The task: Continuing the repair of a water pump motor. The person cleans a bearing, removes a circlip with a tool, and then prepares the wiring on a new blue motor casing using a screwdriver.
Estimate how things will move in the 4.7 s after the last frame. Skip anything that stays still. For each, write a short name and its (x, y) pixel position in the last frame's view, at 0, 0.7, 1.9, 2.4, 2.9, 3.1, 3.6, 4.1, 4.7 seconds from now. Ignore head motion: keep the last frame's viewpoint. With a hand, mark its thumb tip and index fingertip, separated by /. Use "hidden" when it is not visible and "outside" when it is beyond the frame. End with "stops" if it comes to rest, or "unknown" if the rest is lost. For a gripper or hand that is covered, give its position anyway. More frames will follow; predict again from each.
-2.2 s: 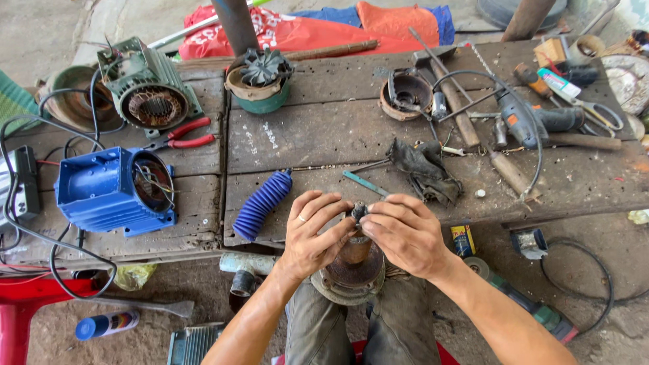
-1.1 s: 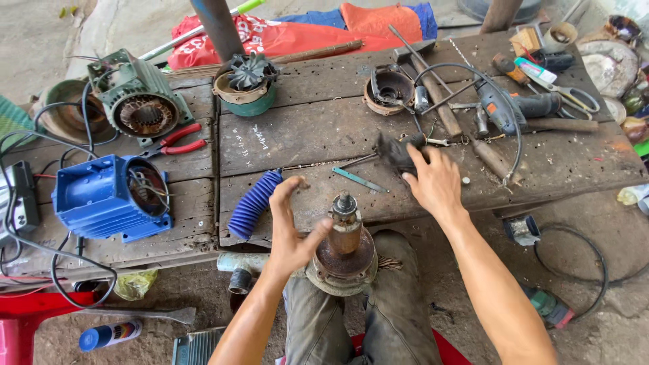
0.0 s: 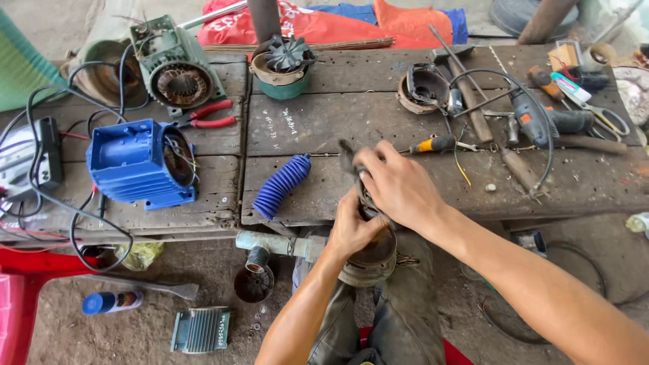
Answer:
dark dirty rag: (357, 174) (383, 182) (372, 191) (396, 198) (385, 195) (385, 199) (380, 187) (398, 199) (400, 216)
left hand: (400, 215)/(379, 200) (402, 213)/(382, 174) (394, 204)/(385, 183) (388, 202)/(360, 168) (370, 194)/(375, 151) (370, 196)/(370, 152) (360, 194)/(361, 146) (371, 199)/(377, 145) (370, 206)/(363, 184)
right hand: (364, 174)/(361, 162) (388, 187)/(378, 181) (378, 195)/(376, 180) (383, 196)/(393, 180) (387, 193)/(379, 182) (384, 193)/(379, 183) (365, 186)/(358, 174) (386, 198)/(380, 182) (394, 197)/(392, 190)

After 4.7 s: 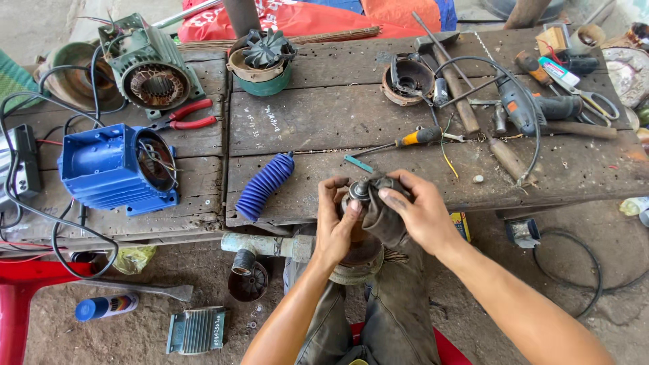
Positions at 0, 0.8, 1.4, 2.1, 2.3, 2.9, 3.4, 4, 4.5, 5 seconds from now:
dark dirty rag: (383, 211) (374, 200) (371, 186) (380, 191) (388, 184) (383, 181) (396, 178) (383, 170) (396, 191) (387, 184)
left hand: (353, 201)/(346, 179) (333, 183)/(333, 151) (336, 186)/(325, 158) (338, 181)/(333, 155) (342, 182)/(340, 154) (372, 227)/(371, 160) (378, 211)/(333, 172) (370, 214)/(339, 164) (362, 206)/(330, 164) (371, 217)/(346, 172)
right hand: (377, 191)/(376, 184) (372, 183)/(361, 171) (358, 216)/(359, 198) (378, 219)/(366, 192) (382, 218)/(366, 201) (370, 217)/(359, 188) (376, 210)/(370, 197) (369, 207)/(358, 199) (362, 203)/(375, 178) (375, 190)/(394, 175)

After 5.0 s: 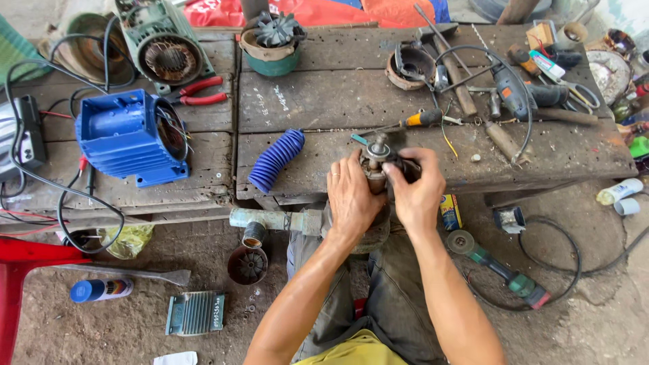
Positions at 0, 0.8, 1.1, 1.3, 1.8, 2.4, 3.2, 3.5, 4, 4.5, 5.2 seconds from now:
pump assembly with rusty rotor and pipe: (363, 215) (363, 217) (369, 215) (370, 211) (371, 214) (361, 211) (361, 211) (361, 211) (364, 214) (362, 208) (371, 200)
dark dirty rag: (400, 160) (393, 172) (396, 168) (401, 167) (407, 179) (394, 172) (394, 155) (400, 169) (405, 176) (385, 159) (389, 167)
left hand: (380, 196)/(358, 152) (369, 206)/(365, 145) (372, 162)/(358, 126) (357, 152)/(352, 120) (375, 182)/(358, 137) (385, 195)/(354, 160) (388, 200)/(353, 158) (379, 209)/(379, 143) (394, 197)/(368, 162) (370, 158)/(359, 126) (345, 151)/(319, 115)
right hand: (388, 167)/(407, 152) (368, 177)/(397, 151) (366, 186)/(378, 151) (389, 157)/(390, 133) (390, 186)/(396, 164) (392, 184)/(380, 181) (389, 179)/(384, 173) (387, 179)/(390, 170) (392, 180)/(389, 172) (380, 177)/(385, 151) (390, 140)/(383, 154)

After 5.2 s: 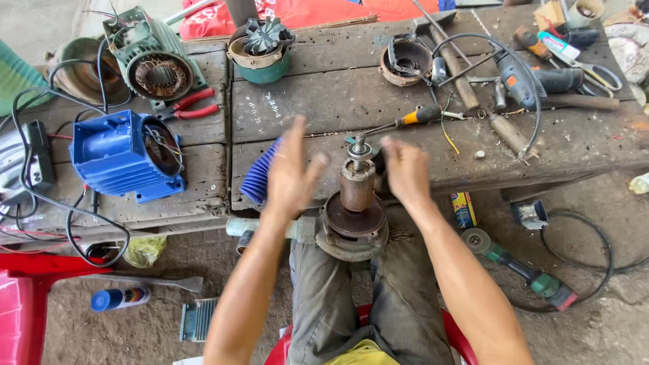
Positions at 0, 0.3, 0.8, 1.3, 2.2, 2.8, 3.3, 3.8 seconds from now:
pump assembly with rusty rotor and pipe: (353, 213) (353, 213) (353, 213) (353, 213) (353, 213) (344, 220) (359, 200) (327, 150)
dark dirty rag: (381, 167) (427, 142) (427, 142) (427, 142) (427, 142) (427, 142) (427, 142) (428, 149)
blue ribbed grease tube: (260, 174) (276, 143) (351, 242) (364, 253) (445, 227) (568, 135) stops
left hand: (331, 155)/(303, 118) (288, 159)/(270, 124) (378, 262)/(375, 207) (390, 278)/(387, 217) (379, 268)/(337, 206) (284, 210)/(281, 221) (333, 141)/(308, 142) (333, 118)/(327, 87)
right hand: (381, 138)/(377, 152) (461, 108)/(459, 98) (406, 220)/(400, 204) (376, 246)/(395, 235) (465, 242)/(472, 200) (440, 168)/(464, 139) (433, 192)/(442, 186) (429, 157)/(439, 132)

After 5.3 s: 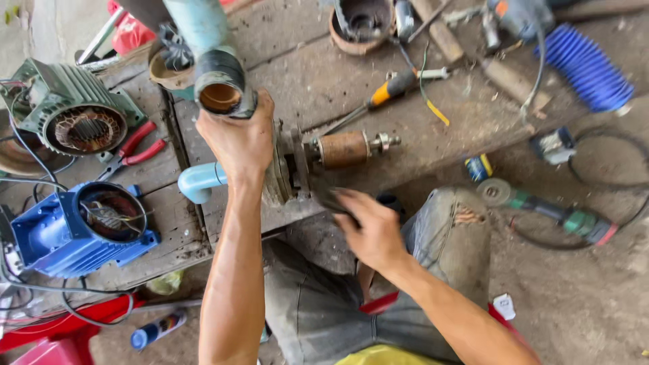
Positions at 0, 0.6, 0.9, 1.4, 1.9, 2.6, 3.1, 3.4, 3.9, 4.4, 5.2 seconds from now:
pump assembly with rusty rotor and pipe: (282, 158) (282, 158) (291, 160) (278, 178) (280, 182) (279, 170) (291, 154) (288, 161) (294, 165) (289, 157) (270, 164)
dark dirty rag: (331, 197) (319, 155) (325, 157) (348, 180) (357, 202) (325, 161) (323, 186) (322, 179) (311, 207) (312, 200) (302, 182)
left hand: (261, 95)/(249, 87) (275, 122)/(255, 109) (299, 127)/(266, 100) (279, 117)/(270, 78) (297, 156)/(276, 130) (304, 140)/(290, 132) (291, 86)/(278, 88) (271, 117)/(256, 108) (278, 110)/(261, 98) (268, 103)/(256, 91) (276, 131)/(269, 120)
right hand: (333, 214)/(332, 197) (318, 149)/(318, 144) (333, 145)/(325, 139) (350, 200)/(347, 163) (366, 213)/(365, 182) (327, 172)/(334, 145) (314, 194)/(312, 179) (312, 179)/(317, 154) (313, 193)/(310, 173) (319, 202)/(308, 186) (301, 204)/(294, 179)

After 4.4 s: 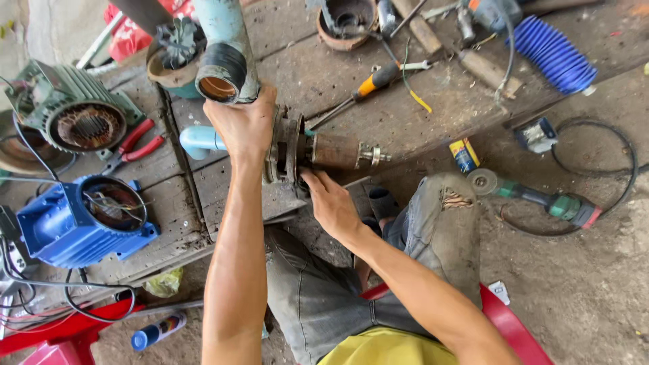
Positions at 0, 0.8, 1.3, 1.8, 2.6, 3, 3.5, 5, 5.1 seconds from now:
pump assembly with rusty rotor and pipe: (282, 142) (264, 146) (238, 151) (242, 142) (275, 142) (279, 141) (281, 145) (283, 101) (283, 99)
dark dirty rag: (305, 182) (293, 162) (287, 135) (311, 179) (332, 150) (328, 149) (350, 148) (359, 100) (358, 96)
left hand: (261, 91)/(249, 80) (269, 116)/(262, 105) (207, 127)/(198, 101) (215, 107)/(205, 90) (264, 95)/(256, 86) (268, 93)/(258, 92) (275, 97)/(264, 102) (282, 31)/(266, 28) (282, 29)/(267, 27)
right hand: (312, 187)/(301, 171) (294, 185)/(287, 161) (299, 142)/(288, 144) (309, 168)/(307, 166) (340, 170)/(330, 134) (329, 176)/(324, 131) (355, 178)/(339, 154) (357, 117)/(348, 79) (356, 114)/(348, 76)

